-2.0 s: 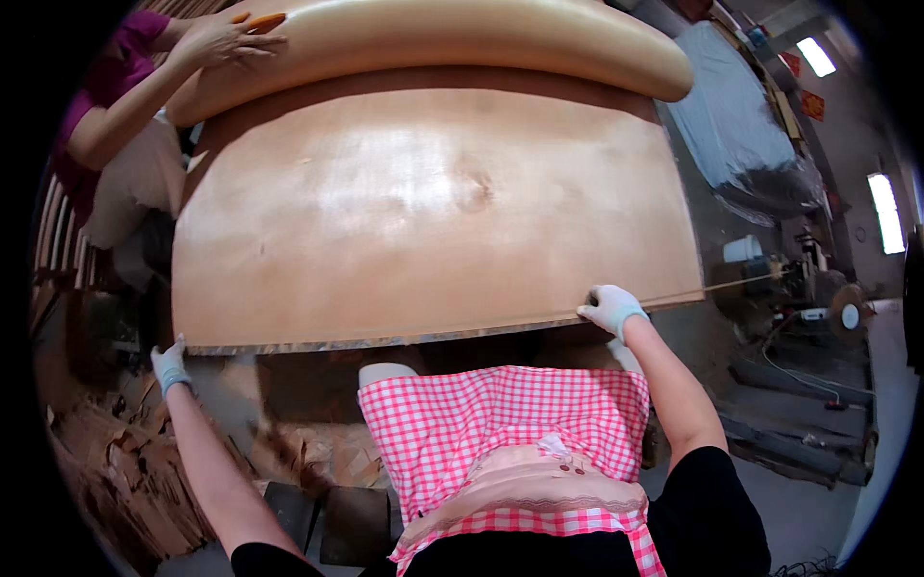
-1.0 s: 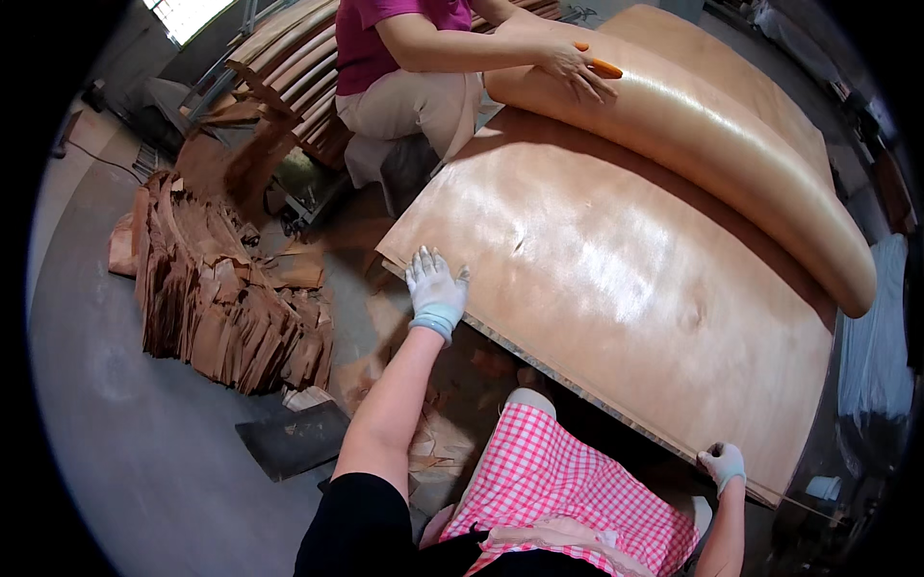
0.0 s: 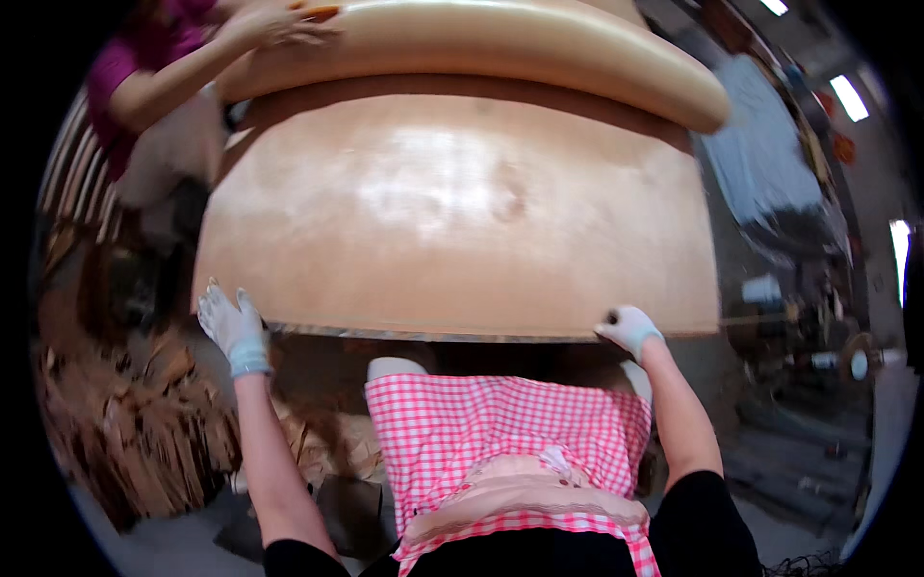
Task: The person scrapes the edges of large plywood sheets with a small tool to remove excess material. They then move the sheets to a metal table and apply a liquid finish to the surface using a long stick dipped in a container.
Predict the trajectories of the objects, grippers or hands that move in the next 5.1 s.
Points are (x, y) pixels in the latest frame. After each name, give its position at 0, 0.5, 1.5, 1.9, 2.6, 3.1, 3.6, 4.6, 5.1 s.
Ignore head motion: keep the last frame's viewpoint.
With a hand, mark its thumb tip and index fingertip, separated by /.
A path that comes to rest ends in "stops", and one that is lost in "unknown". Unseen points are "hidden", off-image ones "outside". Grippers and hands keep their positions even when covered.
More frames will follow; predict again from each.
long brown paper tape strip: (462, 327) (573, 328) (624, 326) (622, 330) (626, 334) (741, 340) (705, 316) (608, 347) (510, 337)
left hand: (251, 292)/(220, 283) (571, 325)/(555, 275) (623, 322)/(620, 275) unknown
right hand: (599, 331)/(610, 327) (578, 328)/(587, 325) (631, 329)/(635, 323) (685, 330)/(683, 326) (694, 331)/(696, 329) (688, 334)/(689, 338) (606, 318)/(607, 316) (478, 330)/(492, 288) (567, 330)/(561, 314)

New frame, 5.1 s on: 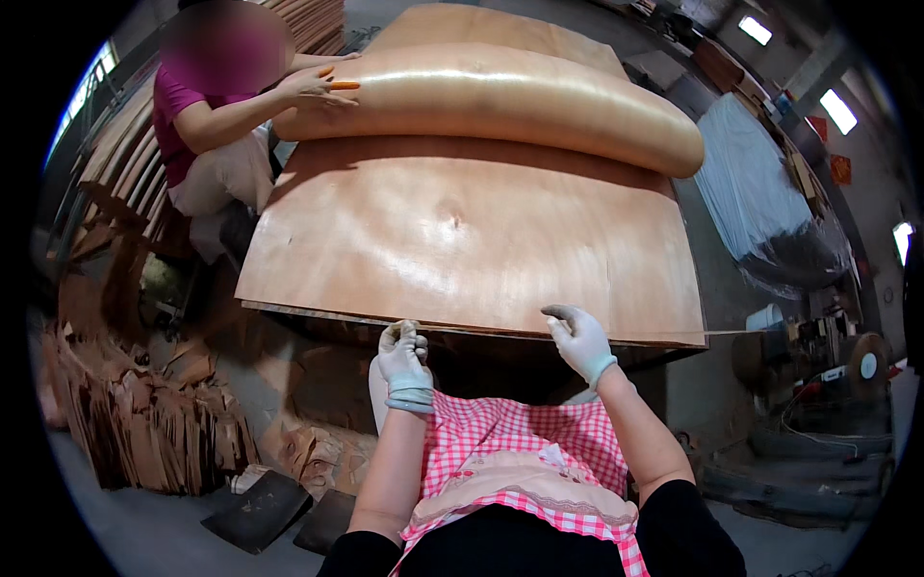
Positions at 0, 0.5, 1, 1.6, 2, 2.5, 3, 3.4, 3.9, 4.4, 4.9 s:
long brown paper tape strip: (505, 330) (541, 339) (662, 366) (606, 314) (606, 295) (606, 295) (605, 293) (614, 303) (703, 336) (627, 347) (614, 345)
left hand: (408, 323)/(405, 322) (403, 317)/(401, 320) (568, 295)/(566, 296) (597, 300)/(595, 300) (590, 285)/(584, 281) (598, 293)/(595, 273) (607, 318)/(601, 292) (608, 314)/(605, 290) (599, 295)/(595, 276) (604, 321)/(606, 322) (423, 272)/(431, 273)
right hand: (552, 322)/(548, 311) (563, 347)/(564, 344) (685, 384)/(680, 387) (614, 315)/(605, 321) (615, 301)/(613, 311) (610, 299)/(612, 312) (612, 300)/(614, 311) (617, 305)/(615, 312) (634, 308)/(627, 312) (639, 355)/(630, 355) (651, 360)/(647, 358)

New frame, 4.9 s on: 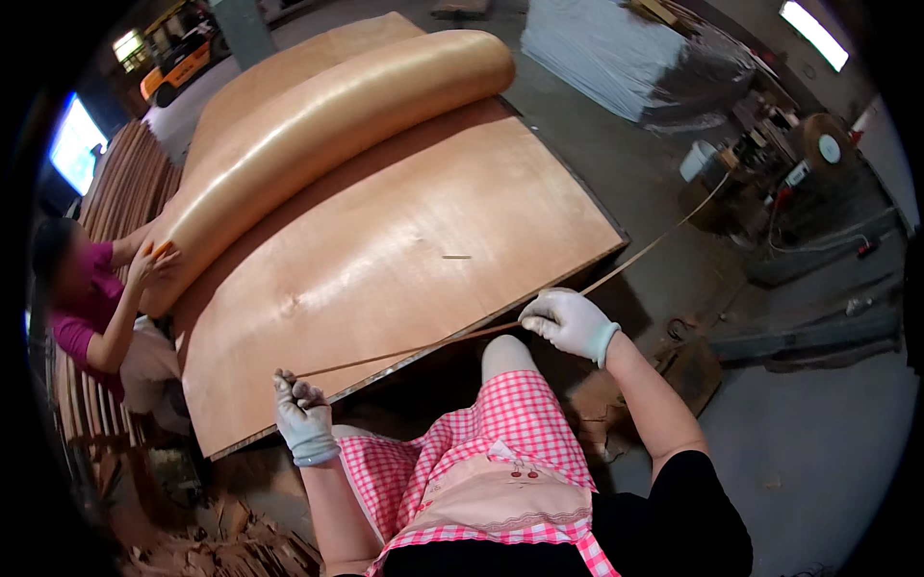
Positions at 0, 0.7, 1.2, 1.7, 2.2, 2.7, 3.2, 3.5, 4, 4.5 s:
long brown paper tape strip: (476, 333) (418, 332) (344, 402) (317, 410) (317, 407) (351, 391) (426, 360) (468, 332) (498, 314) (476, 321)
left hand: (276, 376)/(282, 372) (240, 430)/(241, 429) (241, 454)/(241, 453) (218, 453)/(218, 456) (216, 448)/(217, 450) (217, 452)/(207, 471) (221, 419)/(201, 429) (438, 335)/(399, 306) (423, 344)/(382, 311) (422, 345)/(384, 313)
right hand: (527, 324)/(528, 320) (477, 276)/(477, 269) (492, 305)/(491, 302) (502, 297)/(507, 296) (498, 302)/(507, 303) (490, 310)/(508, 302) (488, 319)/(509, 308) (480, 323)/(498, 314) (617, 246)/(616, 243) (620, 249)/(621, 250)

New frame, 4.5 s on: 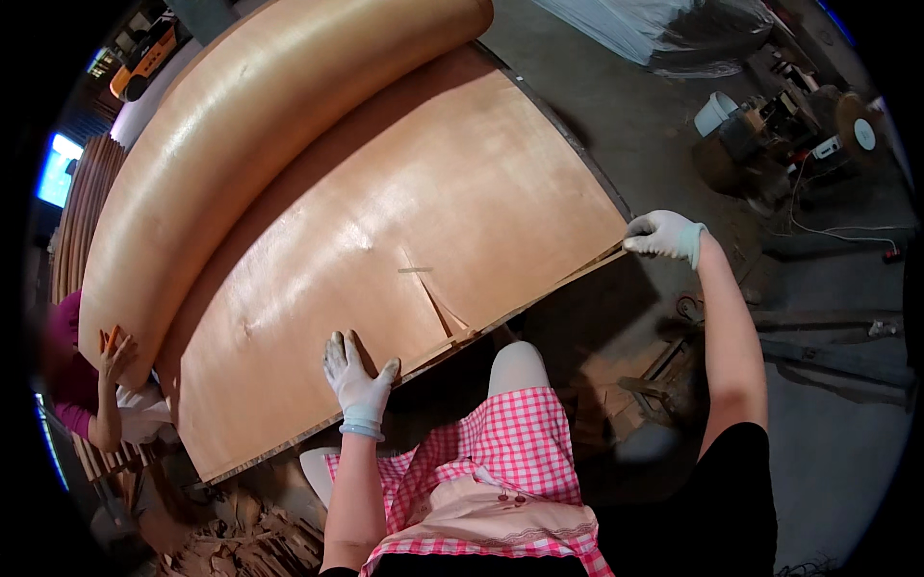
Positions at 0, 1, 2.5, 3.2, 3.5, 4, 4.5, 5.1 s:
long brown paper tape strip: (448, 343) (463, 341) (679, 215) (499, 374) (467, 392) (344, 404) (303, 429) (305, 431)
left hand: (392, 365)/(345, 333) (396, 365)/(348, 334) (391, 370)/(361, 348) (403, 438)/(396, 427) (376, 427)/(380, 426) (282, 434)/(282, 436) (225, 466)/(226, 470) (222, 462)/(221, 465)
right hand: (629, 248)/(629, 245) (589, 255)/(592, 250) (593, 263)/(600, 264) (380, 459)/(385, 447) (365, 428)/(364, 389) (417, 363)/(429, 348) (509, 298)/(521, 295) (486, 319)/(500, 306)

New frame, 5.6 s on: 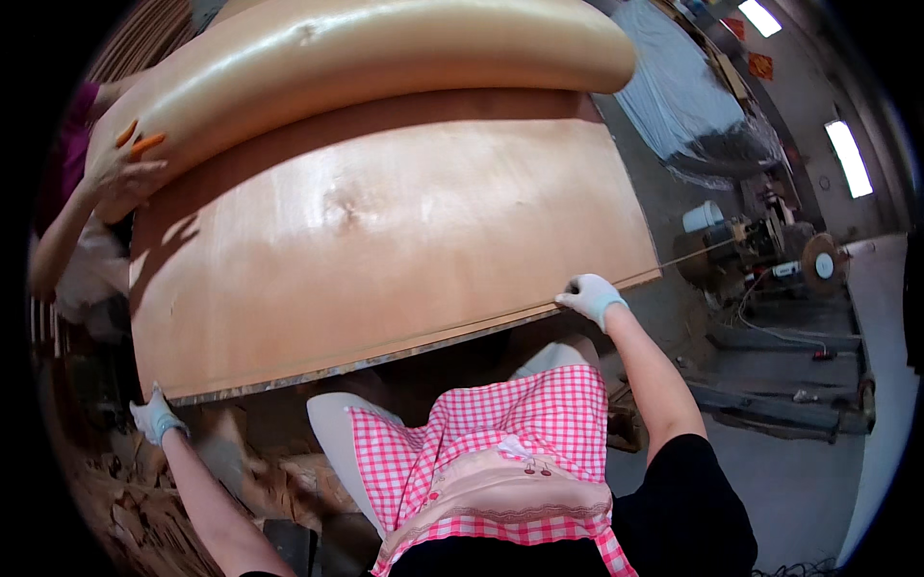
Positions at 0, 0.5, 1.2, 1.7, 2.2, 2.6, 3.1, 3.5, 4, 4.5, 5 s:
long brown paper tape strip: (426, 336) (518, 311) (540, 305) (697, 265) (629, 325) (365, 336) (323, 356) (366, 344) (498, 315) (538, 304) (688, 269)
left hand: (152, 383)/(131, 402) (487, 313)/(456, 267) (481, 314)/(450, 261) (516, 317)/(503, 292) (501, 367)/(494, 359) (239, 363)/(233, 367) (165, 379)/(163, 388) (160, 380)/(137, 390) (467, 311)/(422, 268) (450, 316)/(406, 263) (461, 315)/(431, 280)
right hand: (559, 301)/(570, 296) (543, 305)/(553, 299) (642, 275)/(641, 271) (620, 281)/(620, 281) (496, 375)/(487, 368) (524, 304)/(526, 302) (533, 306)/(549, 306) (540, 304)/(555, 299) (515, 308)/(528, 303) (644, 277)/(641, 272) (645, 270)/(647, 271)

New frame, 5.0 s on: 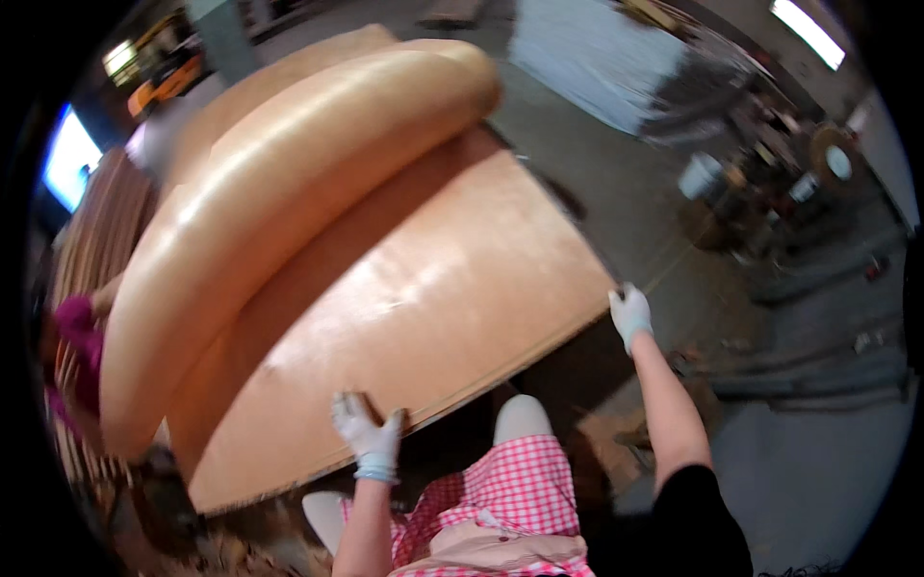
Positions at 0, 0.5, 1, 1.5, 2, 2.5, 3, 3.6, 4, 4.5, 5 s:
long brown paper tape strip: (664, 270) (508, 409) (315, 467) (339, 450) (432, 405) (492, 375) (657, 281) (503, 409) (331, 463) (302, 468) (349, 450)
left hand: (403, 415)/(363, 393) (406, 469)/(401, 461) (220, 497)/(220, 500) (218, 493)/(218, 493) (375, 415)/(329, 392) (422, 403)/(369, 370) (415, 404)/(374, 379) (410, 454)/(407, 451) (247, 484)/(244, 486) (217, 491)/(218, 496) (212, 497)/(202, 506)
right hand: (609, 295)/(617, 292) (393, 483)/(393, 462) (520, 356)/(525, 353) (500, 366)/(519, 352) (482, 379)/(497, 367) (610, 307)/(608, 301) (607, 296)/(615, 294) (400, 464)/(398, 443) (503, 384)/(507, 377) (481, 382)/(493, 374) (477, 385)/(496, 372)

